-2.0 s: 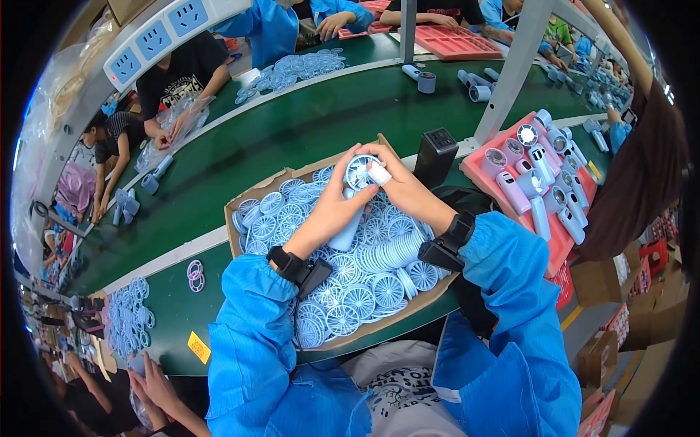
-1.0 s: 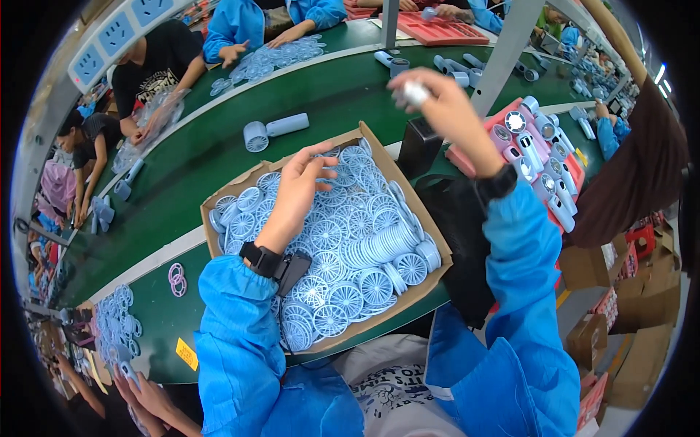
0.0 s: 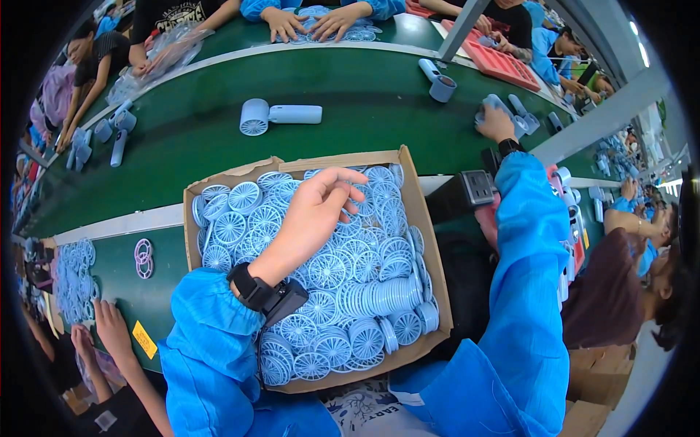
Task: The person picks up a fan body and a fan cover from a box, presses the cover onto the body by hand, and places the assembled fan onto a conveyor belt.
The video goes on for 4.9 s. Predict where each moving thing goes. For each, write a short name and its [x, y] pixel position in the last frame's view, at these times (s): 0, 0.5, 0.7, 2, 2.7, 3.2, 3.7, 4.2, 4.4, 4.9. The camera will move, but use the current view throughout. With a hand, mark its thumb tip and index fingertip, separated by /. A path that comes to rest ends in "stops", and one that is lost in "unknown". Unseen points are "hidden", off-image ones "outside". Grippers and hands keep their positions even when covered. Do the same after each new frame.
light blue handheld fan body: [494, 111] [366, 195] [347, 201] [348, 248] [378, 242] [382, 244] [381, 257] [379, 261] stops
round blue spoked fan cover: hidden hidden hidden [401, 208] [402, 187] [404, 191] [399, 189] [398, 186] [395, 196] [391, 196]
left hand: [346, 189]/[365, 182] [366, 192]/[338, 119] [365, 188]/[320, 110] [382, 205]/[328, 114] [385, 206]/[359, 135] [384, 215]/[371, 143] [387, 218]/[376, 148] [394, 222]/[387, 152] [383, 207]/[387, 154] [387, 208]/[389, 160]
right hand: [482, 123]/[484, 105] [459, 167]/[434, 130] [388, 253]/[369, 228] [425, 202]/[391, 182] [393, 217]/[404, 180] [395, 218]/[405, 187] [395, 217]/[397, 188] [400, 205]/[412, 147] [401, 212]/[396, 155] [411, 192]/[396, 159]

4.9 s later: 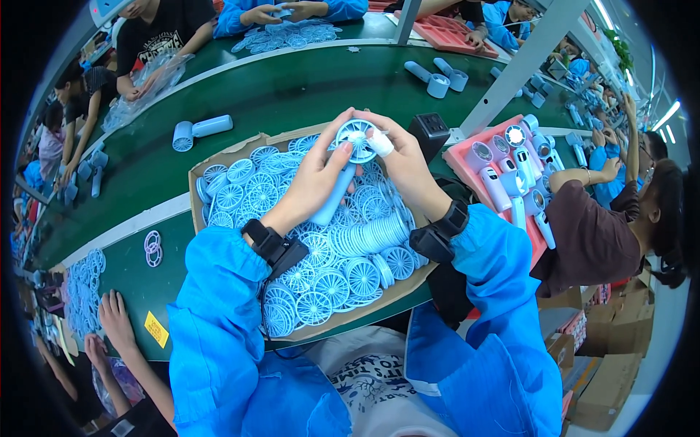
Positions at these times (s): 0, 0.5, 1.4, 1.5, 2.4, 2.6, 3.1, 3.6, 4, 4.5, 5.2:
light blue handheld fan body: [347, 166] [302, 126] [273, 104] stops
round blue spoked fan cover: [358, 141] [285, 107] hidden hidden hidden hidden hidden hidden hidden hidden hidden
light blue handheld fan body: [430, 80] [430, 80] [412, 80] [399, 69] hidden hidden hidden hidden hidden hidden hidden
light blue handheld fan body: [452, 75] [452, 75] [452, 75] [452, 75] [420, 64] [413, 77] [298, 89] [283, 136] [293, 139] [305, 134] [303, 129]
round blue spoked fan cover: hidden hidden hidden hidden hidden hidden hidden hidden [350, 168] [351, 130] [351, 133]
left hand: [354, 147]/[352, 116] [309, 119]/[282, 107] [325, 141]/[335, 130] [327, 140]/[337, 130] [334, 149]/[347, 141] [331, 152]/[343, 145] [325, 124]/[303, 96] [312, 118]/[273, 92] [315, 120]/[275, 93] [341, 134]/[285, 81] [337, 133]/[279, 79]
right hand: [371, 132]/[357, 114] [379, 131]/[361, 123] [417, 89]/[412, 71] [412, 85]/[407, 70] [440, 87]/[436, 70] [428, 93]/[430, 82] [394, 76]/[371, 72] [353, 200]/[331, 178] [351, 174]/[341, 160] [354, 125]/[345, 115] [362, 125]/[336, 127]

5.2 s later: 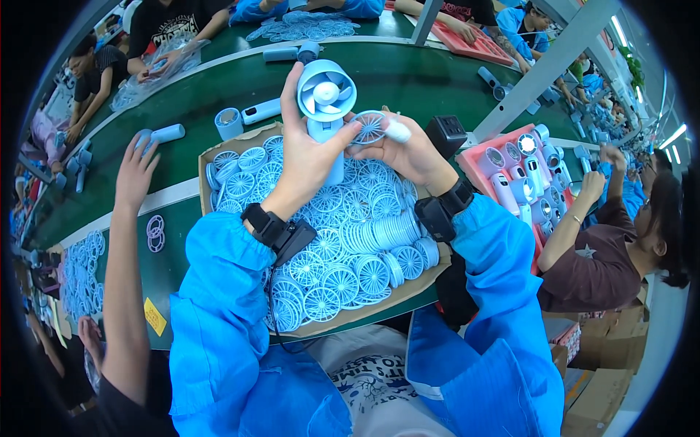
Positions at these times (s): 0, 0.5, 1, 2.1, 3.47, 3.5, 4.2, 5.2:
light blue handheld fan body: [327, 118] [333, 123] [351, 133] [348, 134] [347, 137] [348, 138] [349, 146] [341, 154]
round blue spoked fan cover: [370, 128] [370, 114] [370, 115] [366, 111] [365, 113] [366, 113] [367, 114] [359, 121]
left hand: [357, 126]/[300, 67] [358, 128]/[311, 81] [365, 144]/[332, 88] [367, 146]/[339, 90] [364, 148]/[335, 91] [365, 148]/[336, 91] [353, 118]/[357, 91] [365, 140]/[350, 109]
right hand: [382, 120]/[354, 121] [369, 137]/[365, 104] [362, 138]/[362, 110] [365, 137]/[359, 114] [366, 138]/[357, 117] [367, 137]/[357, 116] [372, 120]/[360, 92] [368, 123]/[357, 101]

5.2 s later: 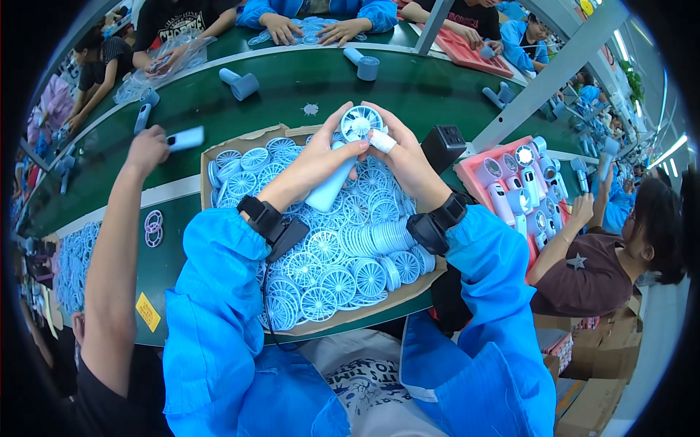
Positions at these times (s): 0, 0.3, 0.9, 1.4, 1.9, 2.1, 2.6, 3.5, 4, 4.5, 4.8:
light blue handheld fan body: [347, 153] [353, 149] [286, 111] [265, 101] stops
left hand: [368, 144]/[354, 113] [374, 140]/[361, 101] [290, 106]/[279, 94] [328, 137]/[339, 133] [326, 134]/[337, 130] [320, 136]/[329, 131] [323, 142]/[335, 135] [340, 178]/[345, 152] [340, 183]/[347, 160] [342, 184]/[349, 171] [348, 195]/[353, 177]
right hand: [372, 128]/[361, 106] [377, 128]/[371, 96] [348, 168]/[338, 164] [352, 188]/[342, 179] [357, 200]/[343, 186] [359, 196]/[344, 184] [359, 190]/[346, 170] [358, 201]/[348, 166] [358, 196]/[353, 167] [356, 200]/[352, 171] [362, 203]/[354, 171]

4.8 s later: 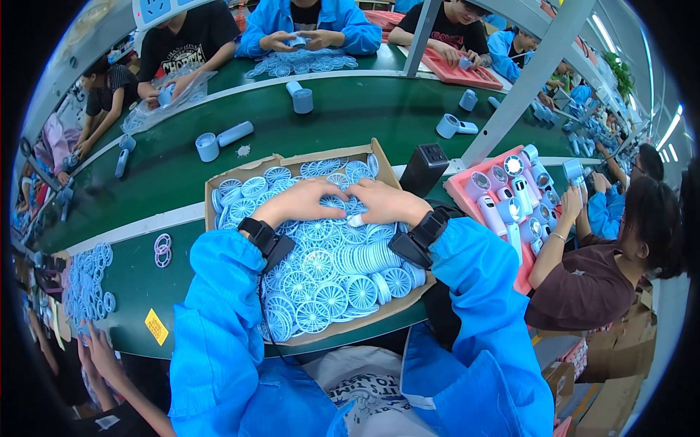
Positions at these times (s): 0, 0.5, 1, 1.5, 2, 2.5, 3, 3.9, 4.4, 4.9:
small stack of blue fan covers: [338, 199] [339, 196] [342, 180] [342, 179] [341, 185] [337, 181] [328, 177] stops
left hand: [341, 218]/[346, 200] [338, 218]/[348, 189] [338, 197]/[344, 173] [334, 187]/[339, 169] [329, 206]/[335, 184] [329, 195]/[339, 179] [320, 190]/[319, 174] [323, 184]/[322, 167] [327, 175]/[331, 161] [327, 175]/[332, 160]
right hand: [356, 224]/[348, 195] [357, 203]/[345, 183] [350, 187]/[343, 170] [350, 185]/[341, 167] [351, 184]/[340, 171] [354, 172]/[343, 165] [352, 172]/[343, 166] [352, 176]/[342, 169] stops

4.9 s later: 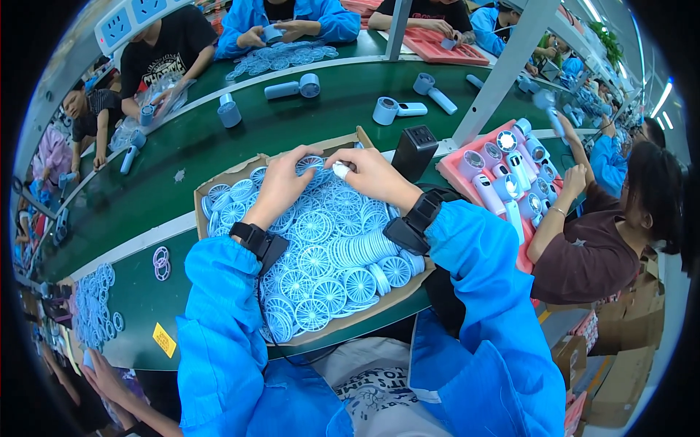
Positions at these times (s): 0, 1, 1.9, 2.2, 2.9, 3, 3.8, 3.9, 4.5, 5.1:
light blue handheld fan body: [397, 110] [385, 112] [307, 130] [288, 156] [301, 150] [299, 151] [295, 148] [293, 148] [325, 168] [324, 165]
left hand: [316, 171]/[319, 154] [327, 170]/[330, 159] [318, 147]/[291, 109] [317, 147]/[287, 114] [328, 153]/[287, 107] [325, 152]/[285, 104] [329, 154]/[287, 106] [326, 152]/[285, 106] [335, 169]/[314, 130] [335, 166]/[315, 123]
right hand: [337, 172]/[328, 167] [359, 107]/[376, 94] [327, 96]/[311, 97] [339, 188]/[324, 169] [337, 148]/[328, 137] [340, 146]/[332, 134] [344, 148]/[330, 140] [347, 146]/[330, 141] [333, 166]/[326, 139] [337, 162]/[332, 135]

